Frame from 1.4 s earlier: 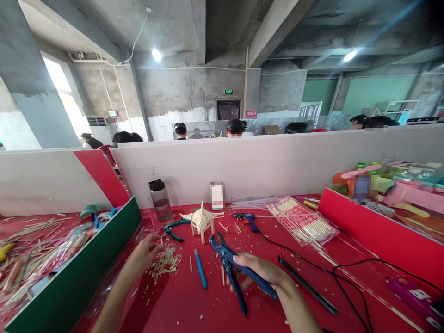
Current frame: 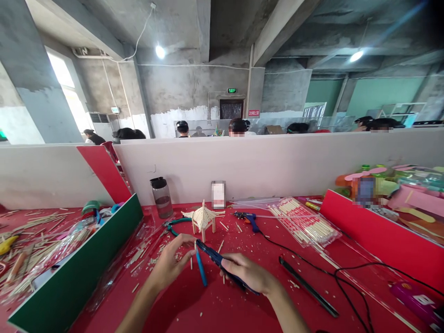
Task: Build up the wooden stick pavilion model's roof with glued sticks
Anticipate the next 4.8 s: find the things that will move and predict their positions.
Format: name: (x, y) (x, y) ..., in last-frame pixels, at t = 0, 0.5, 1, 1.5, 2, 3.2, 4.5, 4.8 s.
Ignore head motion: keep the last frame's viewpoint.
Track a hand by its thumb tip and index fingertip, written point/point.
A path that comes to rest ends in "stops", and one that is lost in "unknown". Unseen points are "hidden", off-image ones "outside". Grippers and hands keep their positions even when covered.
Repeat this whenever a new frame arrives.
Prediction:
short wooden stick piece: (196, 242) (197, 247) (196, 253) (192, 258) stops
left hand: (194, 250)/(197, 243) (196, 252)/(199, 247) (199, 258)/(203, 254) (197, 262)/(201, 258) stops
right hand: (220, 261)/(218, 272) (218, 263)/(224, 278) (218, 267)/(224, 281) (218, 269)/(225, 286) (219, 272)/(230, 282) stops

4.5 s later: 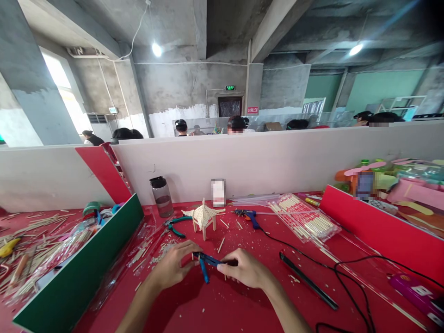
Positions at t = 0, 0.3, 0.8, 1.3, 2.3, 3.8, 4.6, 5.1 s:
blue-handled cutter: (214, 262) (213, 261) (215, 257) (220, 255) (227, 246) (231, 241) (238, 239) (238, 239)
short wooden stick piece: (192, 256) (192, 256) hidden hidden hidden hidden (211, 243) (210, 240)
left hand: (198, 260)/(203, 256) (197, 259)/(204, 254) (195, 256)/(202, 251) (201, 256)/(207, 253) (210, 245)/(213, 253) (211, 242)/(210, 249) (214, 242)/(212, 246) (213, 239)/(210, 243)
right hand: (219, 267)/(228, 279) (217, 267)/(229, 278) (217, 262)/(225, 263) (222, 258)/(231, 254) (228, 253)/(238, 237) (230, 246)/(238, 234) (213, 245)/(212, 246) (212, 242)/(210, 244)

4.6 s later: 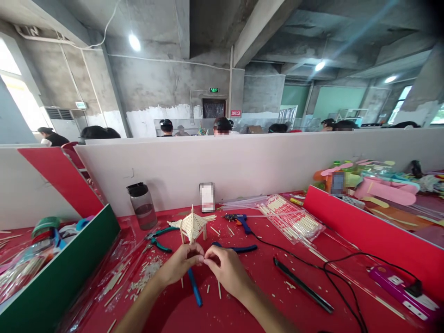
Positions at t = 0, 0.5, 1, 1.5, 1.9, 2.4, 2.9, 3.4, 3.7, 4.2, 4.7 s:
short wooden stick piece: (203, 258) (202, 255) (196, 241) (195, 241) (195, 240) (195, 238) (195, 237) (196, 237) (196, 236) (196, 238) (195, 240)
left hand: (207, 258)/(204, 262) (205, 255)/(201, 258) (188, 244)/(182, 254) (194, 233)/(189, 245) (193, 232)/(191, 244) stops
right hand: (206, 260)/(204, 262) (204, 258)/(202, 260) (198, 241)/(197, 244) (195, 239)/(200, 240) (195, 240)/(201, 241) (195, 237)/(204, 241) (194, 237)/(205, 241) (195, 237)/(202, 239) (196, 234)/(203, 238) (196, 235)/(202, 241) (197, 237)/(201, 243)

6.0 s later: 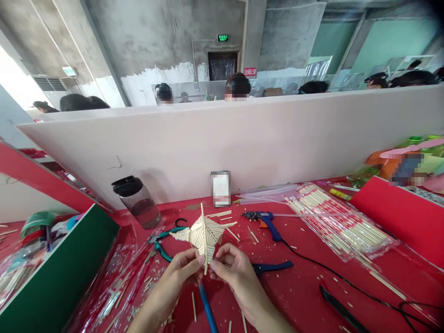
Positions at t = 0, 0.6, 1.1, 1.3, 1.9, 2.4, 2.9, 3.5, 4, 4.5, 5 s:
blue hot glue gun: (264, 217) (264, 217) (264, 217) (264, 217) (264, 217) (264, 217) (264, 217) (262, 217) (274, 207) (271, 235) (260, 263)
short wooden stick piece: (210, 263) (210, 267) (210, 265) (210, 266) (211, 264) (211, 281) (208, 282) (201, 264) (205, 262) stops
left hand: (209, 257)/(207, 268) (208, 257)/(204, 269) (208, 259)/(204, 269) (208, 258)/(205, 267) (209, 258)/(201, 272) (210, 282)/(212, 281) (206, 277)/(204, 285) (197, 265)/(197, 273) (202, 262)/(203, 267) stops
right hand: (211, 262)/(218, 260) (211, 269)/(220, 262) (214, 271)/(222, 265) (214, 270)/(222, 266) (217, 267)/(226, 264) (217, 291)/(228, 278) (215, 281)/(226, 273) (267, 227)/(272, 228) (279, 227)/(273, 221) (268, 249)/(256, 248) (254, 270)/(263, 276)

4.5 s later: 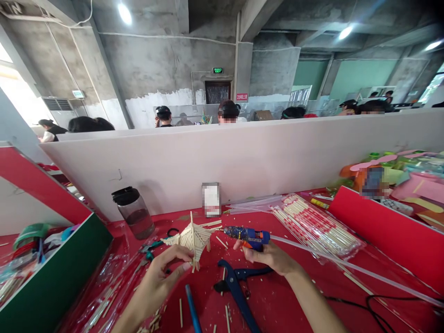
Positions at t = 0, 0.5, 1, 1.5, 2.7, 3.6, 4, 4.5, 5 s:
blue hot glue gun: (251, 237) (240, 261) (232, 271) (231, 271) (233, 274) (237, 271) (233, 270) (241, 277) (256, 237)
right hand: (246, 248)/(239, 250) (234, 266)/(243, 275) (225, 275)/(232, 283) (225, 275)/(236, 285) (223, 279)/(238, 285) (227, 274)/(243, 282) (227, 278)/(237, 287) (247, 276)/(244, 292) (265, 258)/(258, 261)

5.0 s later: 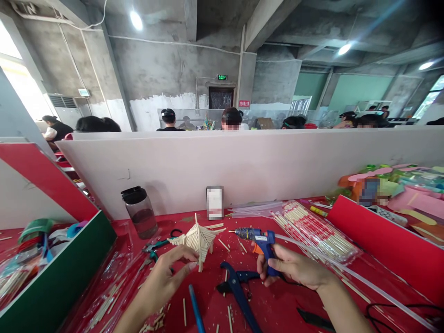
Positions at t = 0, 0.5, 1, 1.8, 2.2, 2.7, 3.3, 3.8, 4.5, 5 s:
blue hot glue gun: (260, 240) (264, 227) (258, 231) stops
short wooden stick piece: (198, 262) (198, 261) (198, 261) (201, 266) (204, 268) (205, 269) (204, 263) stops
left hand: (195, 260)/(196, 267) (196, 261)/(197, 267) (196, 260)/(197, 266) (200, 263)/(198, 269) (203, 267)/(201, 273) (204, 269)/(201, 274) (197, 252)/(188, 263) stops
right hand: (269, 260)/(261, 263) (263, 238)/(263, 240) (261, 241)/(266, 236) (204, 271)/(200, 273) (208, 271)/(204, 271) (210, 272)/(206, 273) (210, 266)/(206, 270) (209, 264)/(205, 267) (213, 265)/(212, 260) (206, 256)/(212, 250)

